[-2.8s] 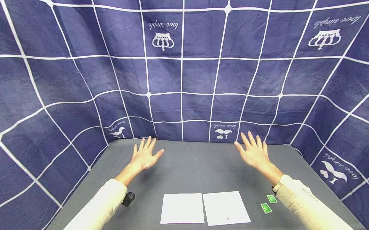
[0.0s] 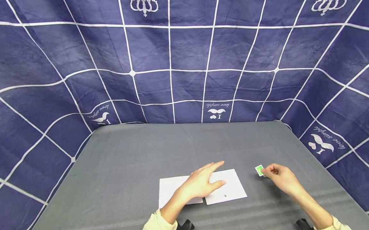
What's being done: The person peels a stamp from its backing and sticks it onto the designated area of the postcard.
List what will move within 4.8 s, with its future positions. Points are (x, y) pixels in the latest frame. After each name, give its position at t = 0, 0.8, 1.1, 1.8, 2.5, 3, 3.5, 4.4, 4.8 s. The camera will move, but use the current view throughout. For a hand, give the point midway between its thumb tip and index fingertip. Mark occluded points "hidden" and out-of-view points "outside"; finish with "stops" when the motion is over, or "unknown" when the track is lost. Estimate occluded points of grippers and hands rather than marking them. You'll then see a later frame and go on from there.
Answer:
green postage stamp: (260, 171) (214, 157) (196, 158) (180, 152) (182, 152) (180, 150) stops
left hand: (224, 174) (204, 160) (192, 160) (176, 156) (179, 157) stops
right hand: (264, 174) (217, 160) (199, 160) (181, 153) stops

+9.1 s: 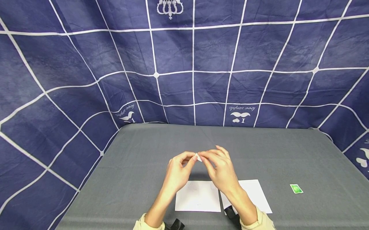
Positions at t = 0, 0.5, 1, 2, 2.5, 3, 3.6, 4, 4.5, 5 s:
small white backing paper: (199, 158) (198, 157) (198, 157) (198, 157) (199, 157) (198, 156) (198, 156) (199, 155) (193, 155) (178, 152)
left hand: (196, 158) (196, 159) (195, 158) (195, 158) (195, 158) (195, 158) (195, 158) (194, 158) (188, 157) (173, 154)

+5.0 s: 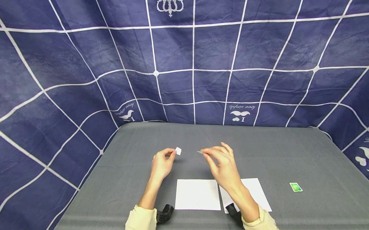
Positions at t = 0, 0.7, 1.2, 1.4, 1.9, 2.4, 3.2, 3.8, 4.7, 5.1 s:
green postage stamp: (200, 152) (200, 152) (199, 153) (199, 153) (200, 153) (200, 152) (199, 152) (199, 154) (201, 159) (200, 160)
small white backing paper: (178, 151) (163, 153) (156, 155) (154, 156) stops
left hand: (173, 153) (157, 156) (151, 158) (149, 158) (145, 160) (153, 152) (196, 156) (194, 157) (198, 163) (197, 162)

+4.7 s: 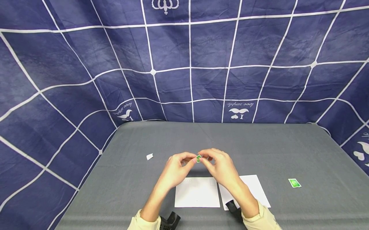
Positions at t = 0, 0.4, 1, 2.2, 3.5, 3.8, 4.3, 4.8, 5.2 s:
green postage stamp: (199, 158) (198, 158) (199, 160) (204, 158) (207, 157) (207, 157) (206, 159) stops
left hand: (196, 161) (195, 160) (194, 161) (195, 158) (190, 188) (191, 191) (189, 195) (189, 195) unknown
right hand: (197, 160) (198, 160) (197, 162) (204, 159) (206, 157) (206, 158) (205, 159) stops

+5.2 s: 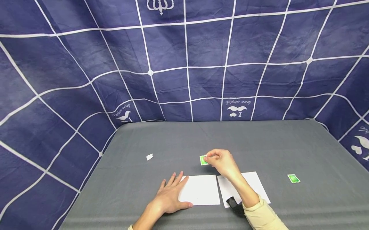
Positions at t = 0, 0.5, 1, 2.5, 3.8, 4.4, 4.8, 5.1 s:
green postage stamp: (204, 160) (204, 163) (206, 169) (209, 181) stops
right hand: (204, 160) (203, 163) (206, 170) (209, 184) stops

